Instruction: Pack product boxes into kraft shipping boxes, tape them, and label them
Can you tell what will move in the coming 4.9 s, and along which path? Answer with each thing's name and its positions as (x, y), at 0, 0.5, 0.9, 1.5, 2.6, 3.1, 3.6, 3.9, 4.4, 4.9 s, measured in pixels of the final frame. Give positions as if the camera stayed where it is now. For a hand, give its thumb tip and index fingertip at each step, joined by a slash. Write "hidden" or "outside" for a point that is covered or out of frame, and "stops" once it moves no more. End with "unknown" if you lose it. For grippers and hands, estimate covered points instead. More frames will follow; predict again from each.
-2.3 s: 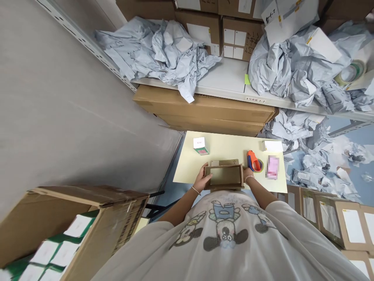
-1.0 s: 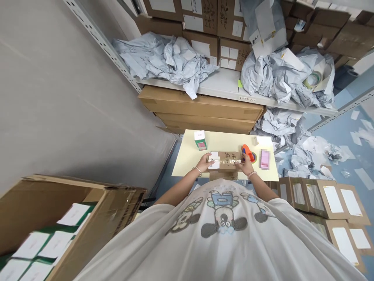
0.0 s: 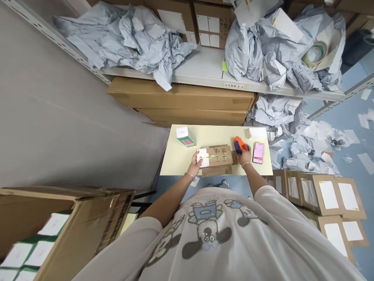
orange and blue tape dispenser: (241, 146) (247, 144) (217, 152) (213, 154) (227, 152) (231, 154) (231, 153) (231, 153) (256, 155) (238, 154)
right hand: (238, 154)/(239, 150) (255, 144)/(250, 145) (222, 144)/(232, 151) (216, 147)/(229, 152) (227, 149)/(241, 151) (231, 150)/(244, 153) (231, 149)/(244, 153) (231, 150)/(244, 152) (255, 152)/(266, 157) (237, 148)/(242, 149)

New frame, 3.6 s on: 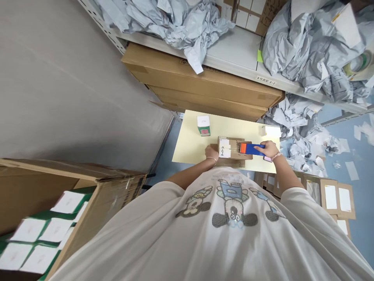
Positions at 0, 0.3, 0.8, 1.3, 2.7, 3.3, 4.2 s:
orange and blue tape dispenser: (251, 148) (252, 149) (274, 154) (256, 150) (255, 152) (259, 148) (257, 142)
right hand: (253, 146)/(264, 150) (253, 146)/(265, 150) (274, 151)/(283, 157) (256, 145)/(259, 145) (258, 154)/(257, 161) (263, 150)/(260, 157) (264, 155)/(266, 151)

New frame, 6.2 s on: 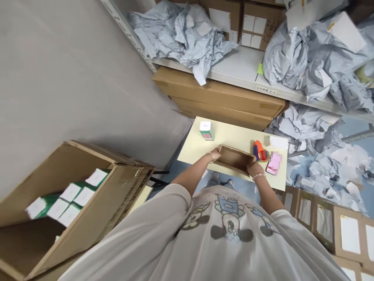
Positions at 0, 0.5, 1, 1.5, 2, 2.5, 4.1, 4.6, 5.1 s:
small kraft shipping box: (235, 159) (206, 178) (128, 263) outside outside outside outside (160, 236) (203, 184)
small clear plastic bag of parts: hidden hidden hidden hidden hidden outside outside (148, 238) (197, 182)
left hand: (224, 155)/(219, 150) (189, 189)/(188, 188) outside outside outside outside outside (133, 249)/(138, 239) (184, 188)/(186, 185)
right hand: (248, 166)/(251, 165) (217, 170)/(225, 168) (132, 278)/(101, 272) outside unknown

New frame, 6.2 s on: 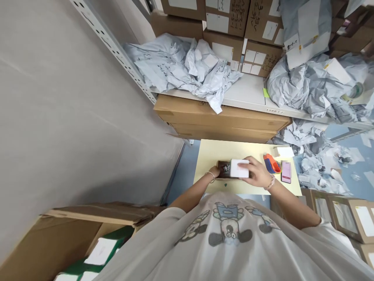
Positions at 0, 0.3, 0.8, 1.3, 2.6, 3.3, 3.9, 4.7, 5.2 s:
small kraft shipping box: (233, 170) (235, 173) (235, 172) (235, 177) (240, 176) (246, 177) (248, 178) (245, 178) (251, 171)
green and white product box: (239, 169) (230, 172) (224, 172) (227, 175) (238, 171) (242, 178) (247, 178) (243, 176) hidden
left hand: (219, 171)/(219, 173) (222, 173)/(222, 173) (220, 173)/(220, 171) (219, 174)/(218, 172) (222, 175)/(220, 169) (228, 175)/(226, 173) (231, 179)/(231, 170) (236, 180)/(232, 169) (239, 171)/(235, 165)
right hand: (241, 177)/(237, 165) (235, 180)/(229, 171) (227, 181)/(222, 164) (234, 183)/(232, 171) (248, 180)/(244, 167) (247, 174)/(241, 166) (268, 174)/(266, 170) (259, 185)/(260, 179) unknown

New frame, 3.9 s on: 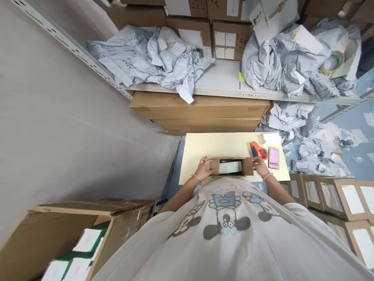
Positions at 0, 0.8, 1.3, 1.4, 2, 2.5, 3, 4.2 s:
small kraft shipping box: (231, 167) (226, 168) (233, 160) (234, 158) (236, 156) (236, 158) stops
orange and blue tape dispenser: (258, 151) (258, 151) (258, 151) (258, 151) (259, 146) (241, 147) (237, 152) (249, 149)
left hand: (213, 170)/(214, 161) (216, 170)/(213, 160) (221, 161)/(217, 155) (223, 160)/(219, 154) (225, 158)/(221, 153) (227, 155)/(224, 150) (224, 143)/(222, 150) (219, 147)/(215, 150)
right hand: (251, 162)/(250, 158) (241, 173)/(243, 167) unknown

